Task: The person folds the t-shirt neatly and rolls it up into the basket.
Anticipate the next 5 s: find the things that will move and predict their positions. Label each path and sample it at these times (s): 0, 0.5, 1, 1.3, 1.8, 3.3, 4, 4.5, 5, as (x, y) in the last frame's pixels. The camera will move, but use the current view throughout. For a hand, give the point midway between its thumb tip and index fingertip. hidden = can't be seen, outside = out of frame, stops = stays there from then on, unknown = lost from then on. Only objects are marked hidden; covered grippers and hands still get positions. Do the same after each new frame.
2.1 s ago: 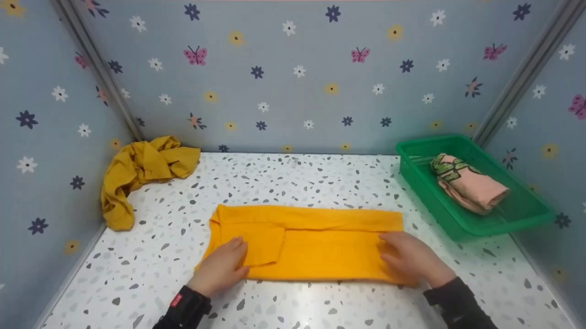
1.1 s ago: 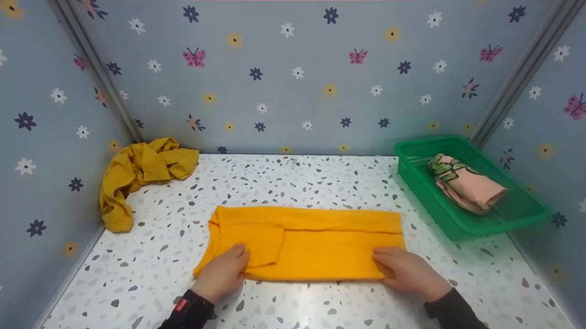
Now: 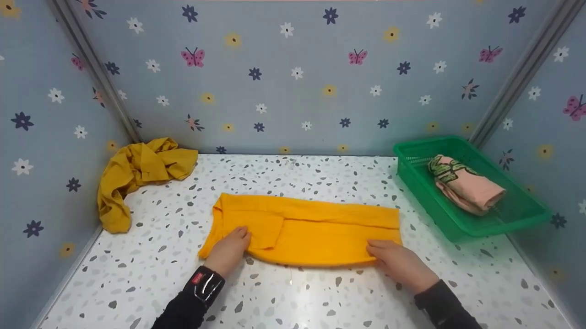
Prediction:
bright orange-yellow t-shirt: (305, 232) (304, 219) (304, 212) (303, 209) (302, 206) (306, 205) (310, 204) stops
left hand: (240, 235) (242, 219) (244, 214) (245, 208) (246, 206) (276, 222) (273, 214) stops
right hand: (362, 249) (358, 237) (357, 228) (356, 224) (355, 221) (358, 235) (350, 246) stops

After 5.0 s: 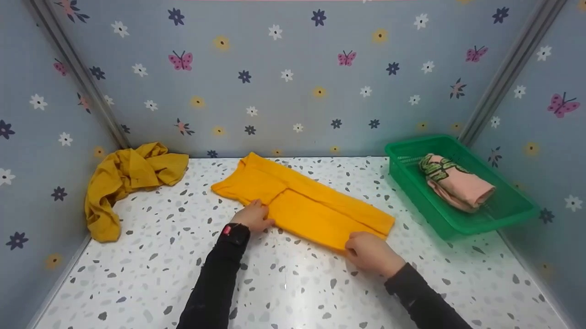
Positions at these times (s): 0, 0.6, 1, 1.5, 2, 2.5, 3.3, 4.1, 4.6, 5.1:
left hand: (264, 217) (282, 228) (308, 242) (322, 253) (316, 249) (306, 235) (293, 224) (297, 233) (298, 242) (298, 241)
right hand: (341, 250) (345, 220) (351, 204) (351, 210) (355, 210) (352, 221) (343, 240) (333, 211) (320, 205) (319, 206)

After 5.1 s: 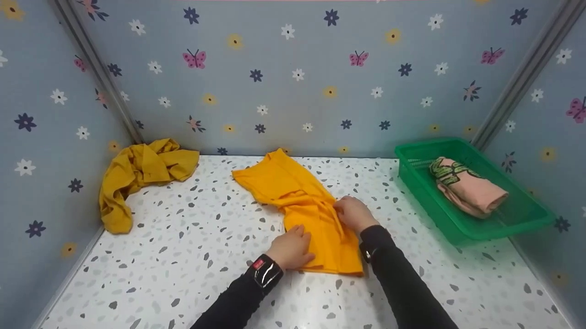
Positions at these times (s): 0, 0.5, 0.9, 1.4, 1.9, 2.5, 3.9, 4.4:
left hand: (305, 240) (306, 233) (306, 227) (306, 223) (308, 219) (310, 218) (291, 218) (280, 225)
right hand: (326, 206) (330, 209) (331, 220) (331, 231) (329, 236) (327, 237) (324, 240) (309, 261)

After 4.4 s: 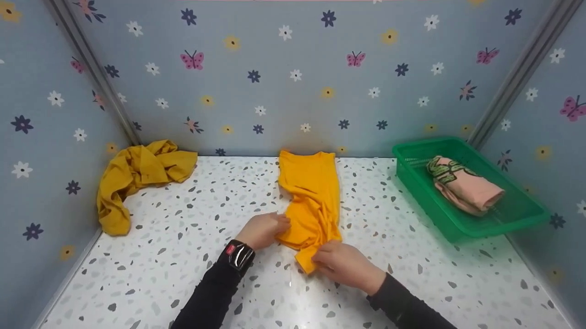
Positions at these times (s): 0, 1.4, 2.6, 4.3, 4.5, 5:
left hand: (279, 225) (278, 226) (270, 233) (276, 253) (276, 254) (278, 260)
right hand: (309, 261) (305, 264) (326, 257) (347, 251) (348, 251) (352, 258)

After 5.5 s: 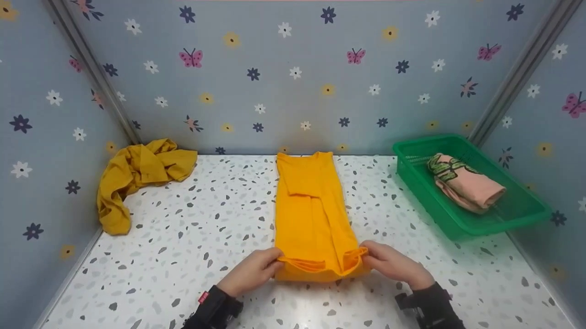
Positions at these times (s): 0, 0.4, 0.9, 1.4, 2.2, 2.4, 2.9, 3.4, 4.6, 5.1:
left hand: (278, 261) (278, 255) (274, 248) (267, 246) (293, 269) (293, 268) (286, 272) (284, 269) (281, 250) (279, 247)
right hand: (351, 253) (351, 248) (352, 247) (361, 242) (341, 262) stops

